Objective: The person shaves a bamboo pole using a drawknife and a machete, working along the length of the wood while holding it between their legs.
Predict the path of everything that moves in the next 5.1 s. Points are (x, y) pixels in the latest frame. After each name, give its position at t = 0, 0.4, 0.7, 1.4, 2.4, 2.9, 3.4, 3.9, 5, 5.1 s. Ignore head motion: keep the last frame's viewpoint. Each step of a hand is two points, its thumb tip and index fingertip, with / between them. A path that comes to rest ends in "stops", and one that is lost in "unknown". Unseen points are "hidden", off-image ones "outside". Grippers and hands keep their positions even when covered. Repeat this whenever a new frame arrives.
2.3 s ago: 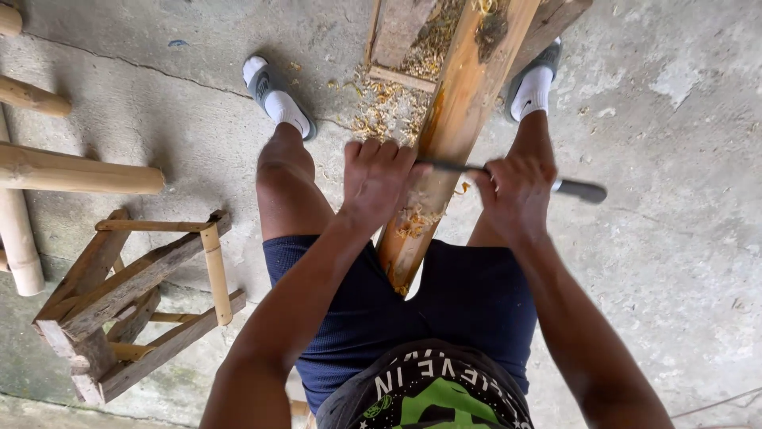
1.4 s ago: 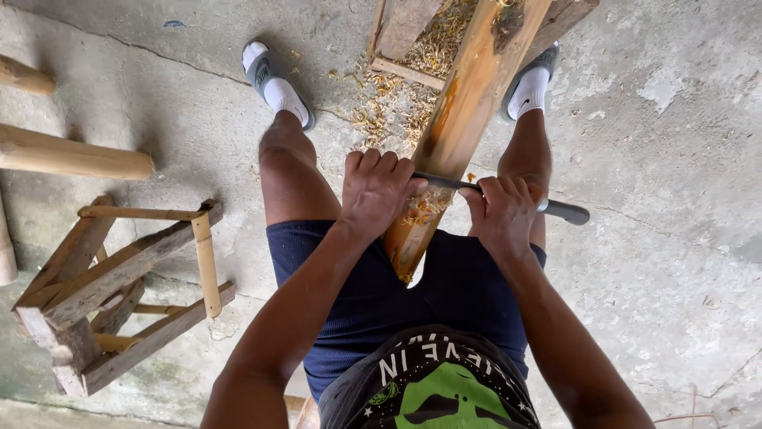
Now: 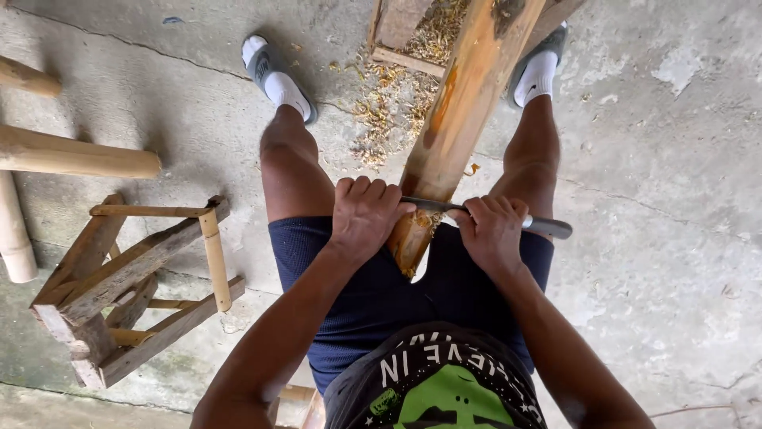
machete with black handle: (464, 211) (513, 80) (481, 155) (502, 117) (535, 145) (530, 162) (541, 148) (535, 192) (574, 97) (577, 94)
partly shaved bamboo pole: (461, 107) (461, 107) (461, 107) (461, 107) (475, 112) (448, 88) (501, 83) (530, 127) stops
left hand: (412, 206)/(391, 200) (466, 83)/(446, 67) (438, 150)/(416, 146) (455, 107)/(428, 99) (418, 192)/(397, 163) (421, 202)/(398, 179) (479, 175)/(455, 137) (490, 171)/(491, 136) (536, 77)/(510, 61) (536, 80)/(507, 63)
right hand: (454, 207)/(468, 209) (508, 88)/(524, 96) (477, 153)/(495, 162) (491, 113)/(512, 127) (534, 173)/(545, 190) (528, 180)/(531, 194) (542, 160)/(544, 177) (514, 185)/(525, 192) (548, 87)/(565, 107) (549, 90)/(566, 109)

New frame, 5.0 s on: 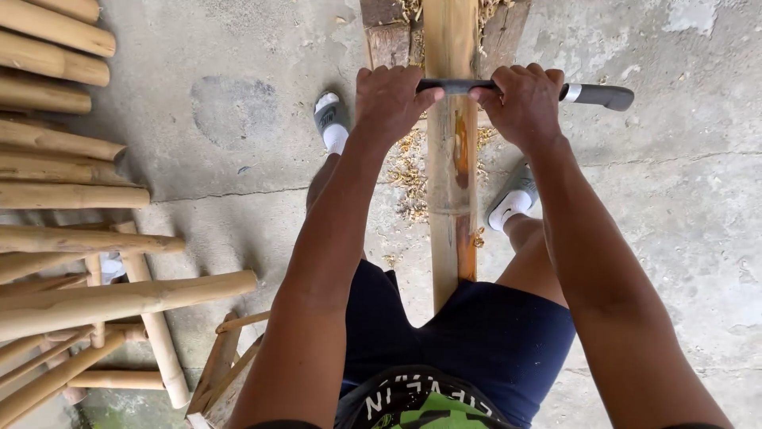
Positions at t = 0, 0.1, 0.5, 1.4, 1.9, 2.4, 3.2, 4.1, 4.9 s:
machete with black handle: (495, 88) (494, 85) (497, 124) (501, 213) (509, 140) (501, 110) (500, 193) (520, 96) (507, 149)
left hand: (441, 93)/(415, 91) (441, 95)/(414, 94) (446, 131)/(420, 128) (452, 217)/(422, 219) (451, 146)/(423, 145) (446, 117)/(419, 111) (440, 202)/(411, 203) (467, 101)/(445, 94) (455, 155)/(432, 150)
right hand: (468, 92)/(499, 98) (468, 94)/(500, 100) (473, 129)/(499, 135) (477, 210)/(502, 216) (481, 139)/(507, 150) (478, 116)/(505, 124) (468, 199)/(495, 205) (498, 106)/(522, 109) (479, 154)/(504, 155)

